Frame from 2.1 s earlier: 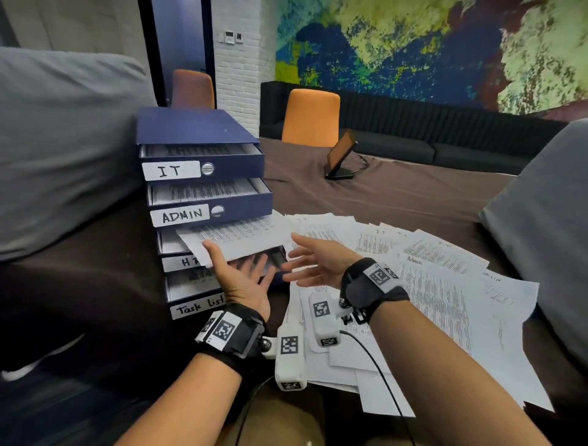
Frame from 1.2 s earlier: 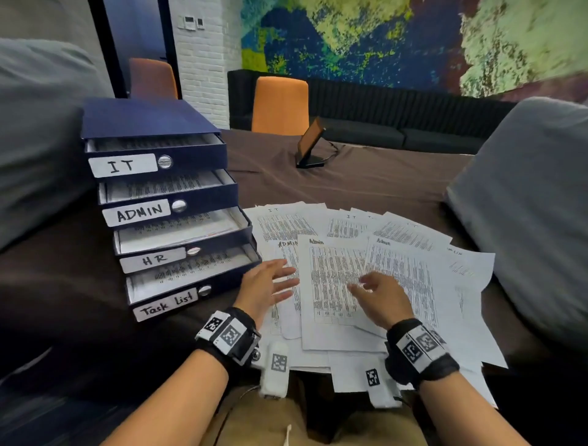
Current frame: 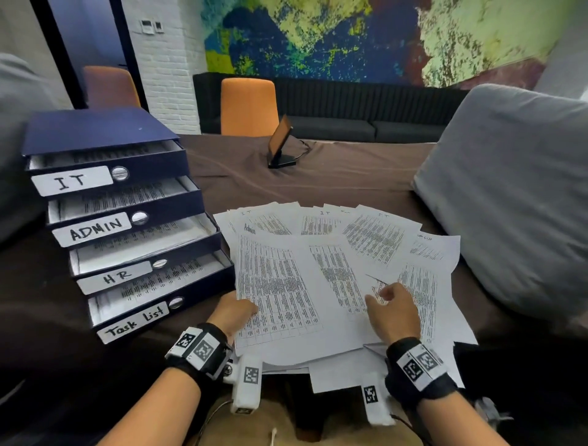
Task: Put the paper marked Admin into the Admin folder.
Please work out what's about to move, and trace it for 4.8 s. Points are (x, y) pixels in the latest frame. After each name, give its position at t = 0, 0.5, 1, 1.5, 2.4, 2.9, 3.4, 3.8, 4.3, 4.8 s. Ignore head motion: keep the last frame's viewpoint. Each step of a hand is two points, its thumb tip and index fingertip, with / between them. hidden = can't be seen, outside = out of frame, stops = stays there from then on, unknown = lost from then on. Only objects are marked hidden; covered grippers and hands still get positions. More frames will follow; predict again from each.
stack of papers marked Admin: (280, 296) (281, 295) (283, 295) (295, 294) (295, 293) (296, 296) (314, 250) (336, 191) (324, 236) (278, 246)
sheet marked Admin: (421, 290) (421, 290) (414, 258) (297, 288) (297, 288) (267, 280) hidden hidden hidden hidden
sheet marked ADMIN in capitals: hidden hidden hidden hidden (374, 268) (322, 281) (314, 259) (334, 211) (323, 251) (287, 251)
left hand: (252, 313)/(263, 303) (254, 311)/(261, 301) (251, 312)/(261, 304) (266, 301)/(263, 298) (252, 313)/(262, 295) (254, 277)/(260, 284) (289, 280)/(282, 270) (290, 223)/(286, 217) (286, 209)/(286, 209) (240, 243)/(243, 242)
right hand: (367, 294)/(379, 294) (359, 311)/(372, 309) (445, 290)/(443, 289) (344, 292)/(345, 306) (421, 301)/(411, 305) (372, 304)/(361, 303) (357, 278)/(357, 266) (363, 230)/(361, 217) (358, 247)/(355, 244) (341, 280)/(331, 272)

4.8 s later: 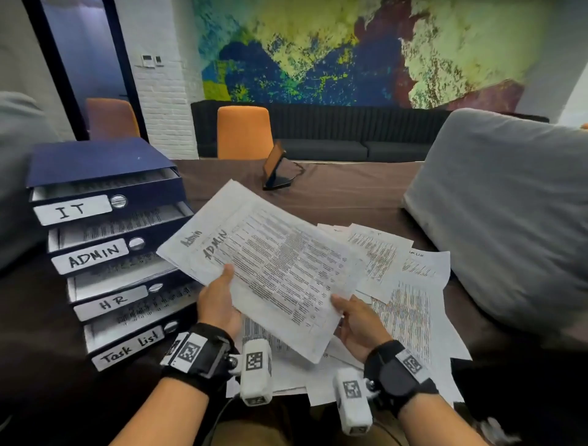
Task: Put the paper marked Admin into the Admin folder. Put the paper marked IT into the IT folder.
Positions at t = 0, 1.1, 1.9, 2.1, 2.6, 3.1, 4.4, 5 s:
stack of papers marked Admin: (271, 267) (221, 228) (120, 225) stops
stack of papers marked IT: hidden hidden hidden hidden (360, 257) (360, 257) (278, 308) (271, 322)
sheet marked IT: hidden hidden hidden hidden hidden hidden (405, 289) (366, 276)
left hand: (234, 265)/(237, 264) (90, 232)/(158, 217) (130, 235)/(155, 237) (156, 237)/(170, 235) (196, 235)/(193, 220) (261, 297)/(262, 293) (254, 330)/(255, 325) (236, 343)/(245, 337)
right hand: (332, 298)/(323, 291) (291, 225)/(283, 222) (208, 231)/(207, 244) (212, 240)/(211, 250) (268, 267)/(268, 273) (330, 300)/(342, 283) (354, 296)/(357, 297) (413, 315)/(408, 304)

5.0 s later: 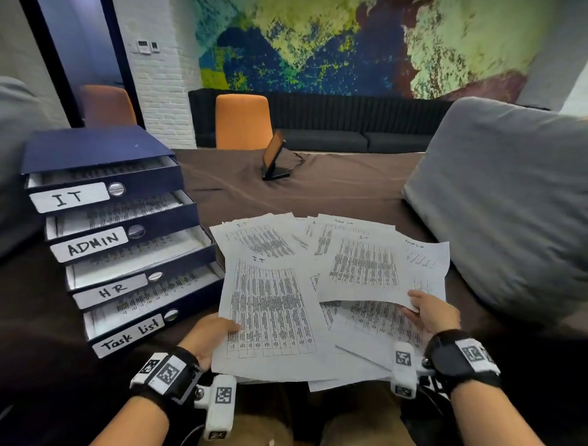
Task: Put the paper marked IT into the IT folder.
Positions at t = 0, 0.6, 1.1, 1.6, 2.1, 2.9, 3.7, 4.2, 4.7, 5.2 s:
stack of papers marked IT: (271, 311) (276, 310) (284, 309) (279, 305) (278, 307) (289, 323) (270, 309) (280, 318) (281, 317) (284, 318)
sheet marked IT: (366, 267) (380, 267) (287, 300) (280, 298) (278, 303) hidden hidden hidden hidden hidden
sheet marked IT: (377, 322) (377, 322) (377, 322) (393, 305) (430, 277) (292, 319) (253, 303) (266, 313) (275, 314) (278, 317)
sheet marked IT: hidden hidden hidden hidden hidden hidden (331, 262) (330, 272) (356, 258) (335, 254)
left hand: (236, 332)/(245, 325) (237, 330)/(244, 325) (247, 295)/(253, 305) (248, 329)/(253, 319) (246, 328)/(252, 319) (247, 326)/(253, 321) (229, 318)/(235, 319) (248, 316)/(252, 316) (236, 310)/(246, 316) (239, 298)/(249, 312)
right hand: (412, 304)/(407, 294) (412, 306)/(412, 300) (350, 329)/(342, 324) (411, 324)/(446, 340) (468, 299)/(462, 301) (329, 298)/(326, 308) (328, 283)/(346, 296) (356, 303)/(369, 299) (400, 279)/(402, 277) (382, 278)/(376, 276)

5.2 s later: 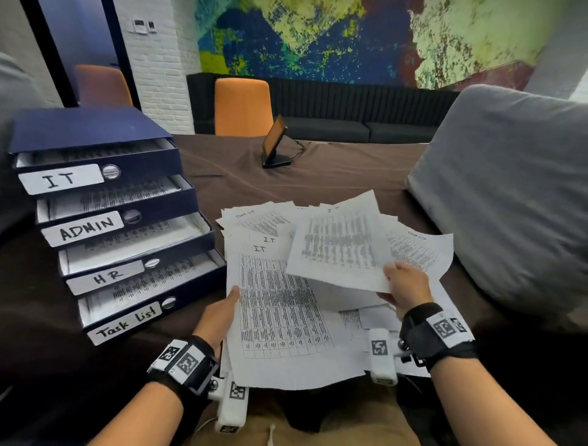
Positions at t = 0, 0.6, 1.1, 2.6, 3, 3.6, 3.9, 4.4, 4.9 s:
stack of papers marked IT: (285, 308) (283, 301) (281, 300) (294, 293) (258, 265) (315, 298) (308, 288) (311, 155) (319, 264)
sheet marked IT: (338, 244) (283, 296) (281, 296) hidden hidden hidden hidden hidden hidden
sheet marked IT: hidden (333, 258) (387, 237) (294, 279) (258, 251) hidden hidden hidden hidden
sheet marked IT: hidden hidden hidden (327, 394) (327, 394) (316, 293) (310, 279) (315, 154) hidden
left hand: (238, 287)/(249, 301) (247, 312)/(251, 308) (241, 307)/(249, 305) (256, 304)/(262, 296) (238, 298)/(242, 291) (271, 294)/(276, 301) (265, 287)/(257, 260) (283, 209)/(276, 196) (295, 216)/(292, 202)
right hand: (386, 269)/(380, 267) (357, 278)/(389, 268) (413, 269)/(412, 267) (336, 308)/(335, 314) (364, 288)/(378, 285) (389, 274)/(382, 269) (367, 270)/(351, 278) (361, 222)/(356, 212) (354, 233)/(355, 212)

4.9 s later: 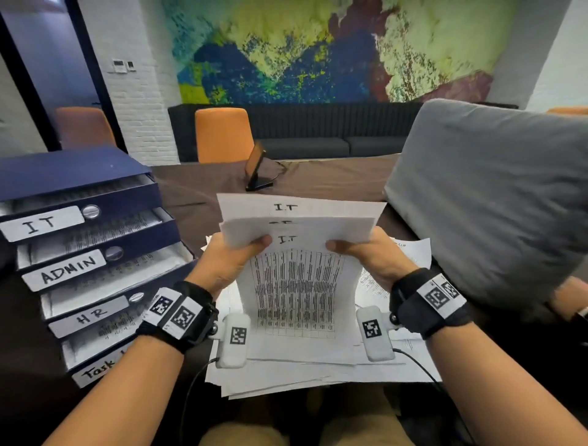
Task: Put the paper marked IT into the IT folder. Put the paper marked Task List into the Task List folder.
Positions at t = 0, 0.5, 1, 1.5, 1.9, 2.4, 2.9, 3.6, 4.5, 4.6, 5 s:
stack of papers marked IT: (296, 280) (295, 231) (291, 219) (291, 247) (291, 245) (261, 239) (216, 224) (160, 188) (75, 194) stops
left hand: (268, 237)/(266, 225) (262, 207)/(260, 196) (260, 214)/(258, 201) (260, 212)/(262, 205) (257, 210)/(264, 203) (212, 215)/(212, 215) (103, 210)/(148, 200) (36, 205)/(105, 194) (105, 199)/(113, 193) (113, 200)/(122, 194) (180, 234)/(187, 230)
right hand: (326, 248)/(325, 228) (330, 221)/(328, 213) (322, 222)/(320, 209) (320, 236)/(316, 225) (324, 257)/(320, 249) (329, 297)/(327, 296) (281, 239)/(277, 237) (220, 190)/(214, 183) (190, 224)/(192, 235) (193, 230)/(194, 239) (229, 246)/(231, 254)

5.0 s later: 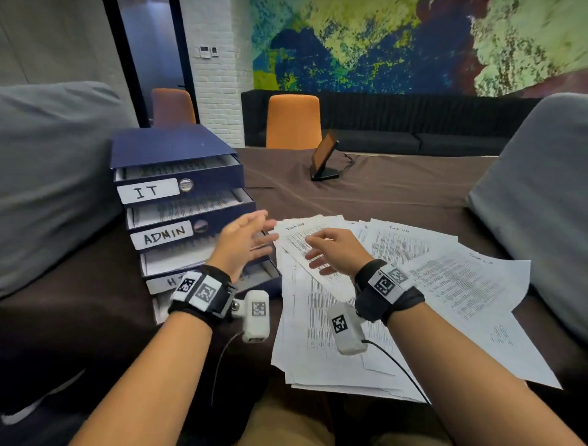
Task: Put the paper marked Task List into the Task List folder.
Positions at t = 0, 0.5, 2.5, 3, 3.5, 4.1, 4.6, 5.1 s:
stack of papers marked Task List: (400, 244) (400, 244) (353, 307) (341, 302) (347, 289) (344, 299) (359, 310) (377, 274)
sheet marked Task List: (459, 283) (459, 283) (454, 253) (338, 299) (346, 296) (343, 302) (334, 310) hidden
sheet marked Task List: (308, 244) (308, 244) (308, 244) (308, 244) (308, 244) (398, 221) (406, 279) (356, 270)
left hand: (262, 216)/(267, 214) (331, 301)/(331, 297) (311, 304)/(312, 294) (308, 307)/(305, 287) (320, 311)/(306, 277) (305, 310)/(312, 292) (307, 276)/(314, 291) (318, 285)/(315, 241)
right hand: (307, 236)/(307, 244) (390, 307)/(401, 301) (483, 288)/(485, 284) (387, 288)/(397, 306) (379, 265)/(392, 263) (442, 236)/(449, 262) (444, 319)/(437, 320) (401, 303)/(419, 292)

